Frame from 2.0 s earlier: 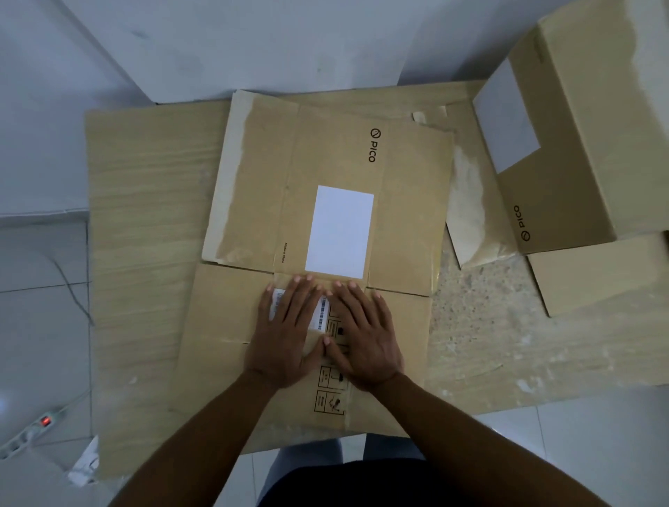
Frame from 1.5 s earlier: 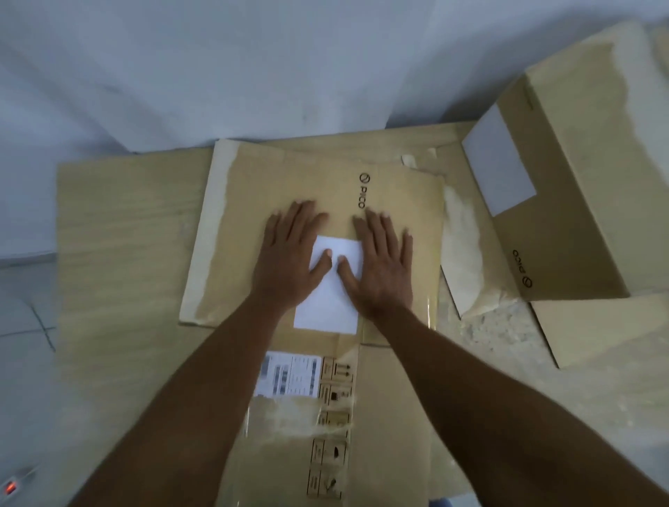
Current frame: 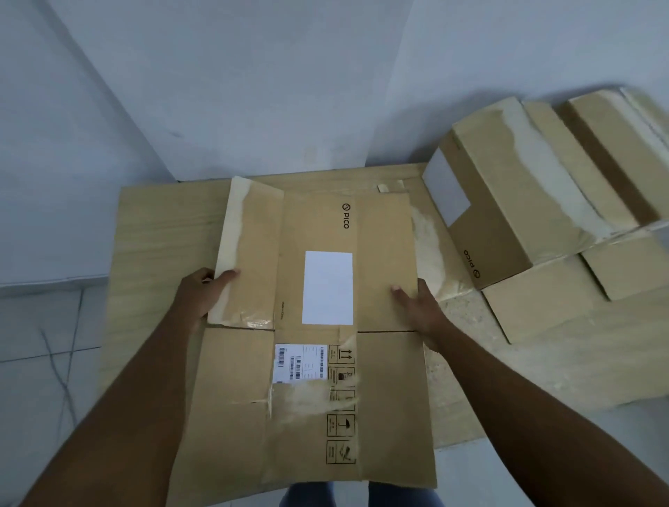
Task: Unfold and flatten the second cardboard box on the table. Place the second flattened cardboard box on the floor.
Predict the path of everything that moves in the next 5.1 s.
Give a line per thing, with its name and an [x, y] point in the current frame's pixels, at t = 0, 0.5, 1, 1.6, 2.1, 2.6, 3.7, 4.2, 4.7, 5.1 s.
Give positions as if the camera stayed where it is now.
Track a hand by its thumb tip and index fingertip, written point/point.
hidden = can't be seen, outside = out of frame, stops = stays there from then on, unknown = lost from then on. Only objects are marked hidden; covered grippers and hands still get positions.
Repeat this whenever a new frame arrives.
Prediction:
flattened PICO cardboard box with barcode label: [316, 330] [352, 281] outside outside outside outside [582, 308] [543, 292] stops
left hand: [238, 270]/[226, 283] [247, 203]/[231, 213] [540, 54]/[494, 74] outside outside outside [562, 294]/[552, 290] [525, 282]/[517, 279] [531, 277]/[519, 278] [532, 277]/[514, 278]
right hand: [391, 282]/[402, 281] [466, 220]/[470, 209] outside outside outside outside [625, 289]/[621, 282] [584, 276]/[582, 272] [578, 273]/[580, 272] [572, 274]/[581, 272]

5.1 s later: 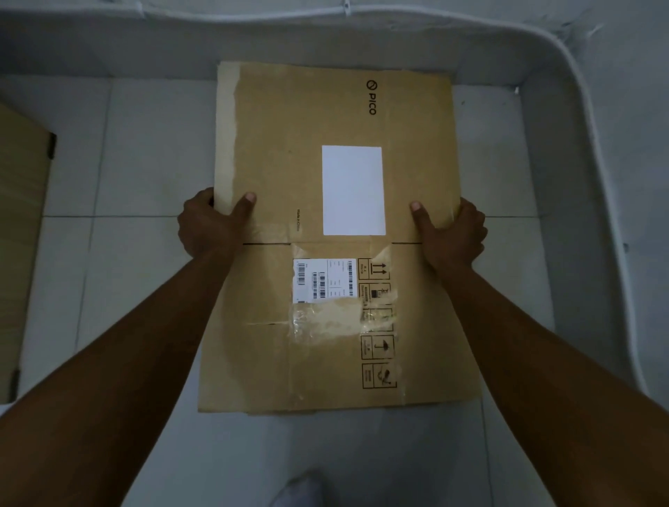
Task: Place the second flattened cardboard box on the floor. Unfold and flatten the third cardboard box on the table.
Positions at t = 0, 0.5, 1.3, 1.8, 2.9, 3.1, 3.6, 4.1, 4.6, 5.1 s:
left hand: [255, 188]/[223, 191] [253, 193]/[204, 171] unknown
right hand: [417, 201]/[460, 202] [422, 201]/[480, 190] unknown

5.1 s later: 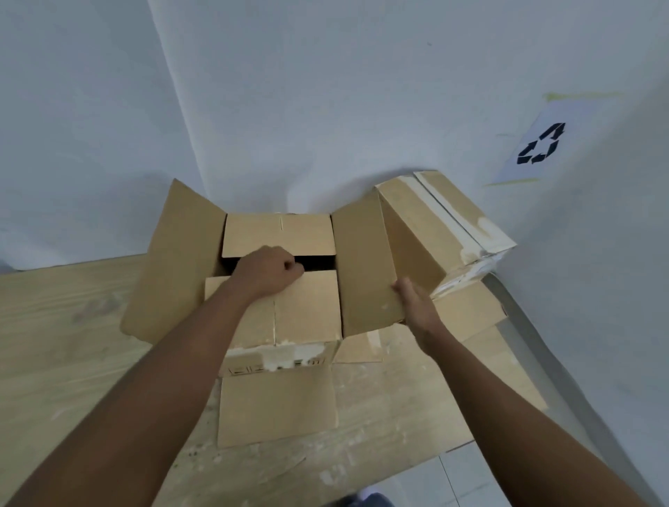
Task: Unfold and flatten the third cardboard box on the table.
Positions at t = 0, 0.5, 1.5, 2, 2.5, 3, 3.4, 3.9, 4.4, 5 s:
PICO cardboard box with torn tape patch: [280, 298] [284, 304] [280, 313] [274, 310] [250, 315] [255, 326] [253, 327] [239, 312] [251, 296] [277, 346]
left hand: [298, 266]/[288, 282] [301, 377]/[294, 352] [260, 281]/[257, 261] [190, 226]/[161, 228] [233, 262]/[202, 247] [224, 286]/[238, 230] [251, 252]/[243, 237] [216, 233]/[226, 227] [181, 210]/[194, 205] [194, 297]/[197, 300]
right hand: [394, 280]/[384, 285] [316, 291]/[316, 281] [336, 250]/[369, 211] [371, 228]/[375, 234] [334, 220]/[327, 223] [307, 216]/[310, 216] [307, 208]/[315, 207] [337, 277]/[340, 299] [371, 277]/[324, 284] [357, 320]/[351, 314]

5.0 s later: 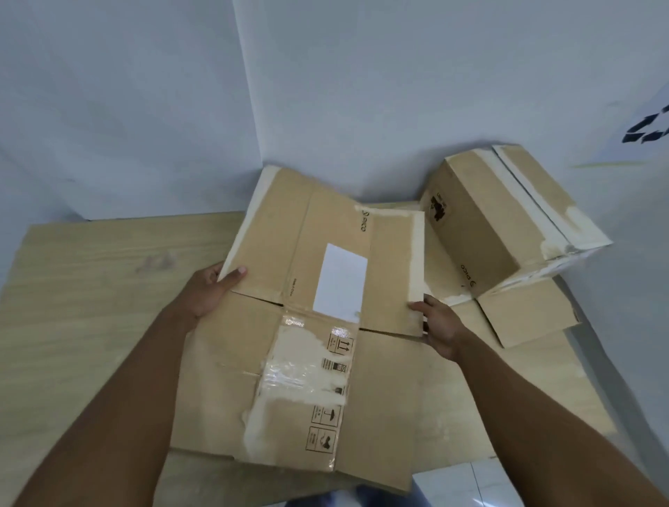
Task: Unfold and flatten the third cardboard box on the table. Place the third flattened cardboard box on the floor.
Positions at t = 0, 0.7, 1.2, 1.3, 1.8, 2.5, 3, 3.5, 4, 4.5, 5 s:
PICO cardboard box with torn tape patch: [319, 319] [331, 328] [329, 328] [329, 327] [329, 326] [331, 320] [332, 326] [331, 327] [331, 336] [376, 302] [640, 348]
left hand: [246, 265]/[248, 267] [288, 299]/[259, 262] [328, 353]/[315, 312] [326, 352]/[315, 311] [324, 353]/[315, 310] [333, 263]/[319, 244] [329, 264]/[322, 248] [263, 285]/[247, 282] [269, 280]/[267, 281] [301, 231]/[303, 226] [629, 238]/[601, 238]
right hand: [409, 307]/[403, 299] [404, 305]/[421, 288] [334, 360]/[348, 323] [335, 366]/[348, 323] [334, 362]/[347, 322] [341, 264]/[357, 245] [339, 264]/[353, 244] [400, 312]/[427, 302] [396, 306]/[411, 292] [461, 268]/[465, 259] outside

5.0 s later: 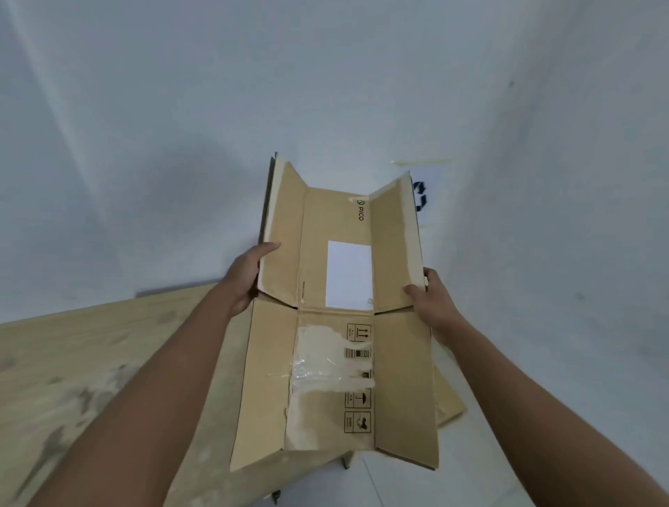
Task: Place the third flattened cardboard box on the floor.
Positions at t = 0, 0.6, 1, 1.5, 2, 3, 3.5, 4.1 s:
PICO cardboard box with torn tape patch: [336, 313] [505, 338] [527, 320] [486, 327] [445, 365] [407, 380] [407, 380] [412, 365]
left hand: [281, 245]/[288, 252] [467, 277]/[451, 277] [484, 281]/[480, 281] [445, 309]/[442, 310] [414, 356]/[406, 354] [379, 373]/[366, 377] [378, 370]/[367, 379] [413, 374]/[396, 368]
right hand: [409, 284]/[415, 271] [574, 329]/[579, 318] [580, 312]/[583, 306] [515, 313]/[511, 307] [465, 351]/[461, 345] [422, 359]/[427, 357] [415, 364]/[428, 358] [430, 350]/[433, 349]

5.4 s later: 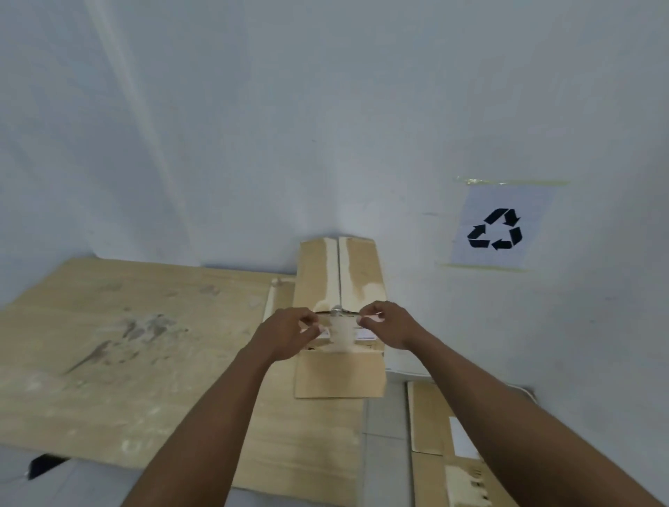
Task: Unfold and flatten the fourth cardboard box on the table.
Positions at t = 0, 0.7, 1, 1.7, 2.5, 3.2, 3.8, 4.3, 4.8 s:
PICO cardboard box with battery warning mark: [339, 303] [340, 308] [336, 319] [315, 318] stops
left hand: [322, 327]/[316, 325] [330, 274]/[299, 262] [328, 283]/[297, 261] [281, 301]/[285, 267] [261, 323]/[279, 303] [261, 321]/[280, 296] [276, 308]/[280, 277] [279, 300]/[277, 301] [215, 262]/[214, 260]
right hand: [358, 319]/[361, 316] [339, 285]/[370, 276] [314, 298]/[355, 286] [255, 333]/[310, 290] [259, 327]/[273, 319] [271, 319]/[272, 318] [304, 299]/[302, 300] [304, 300]/[295, 298] [279, 294]/[302, 308]

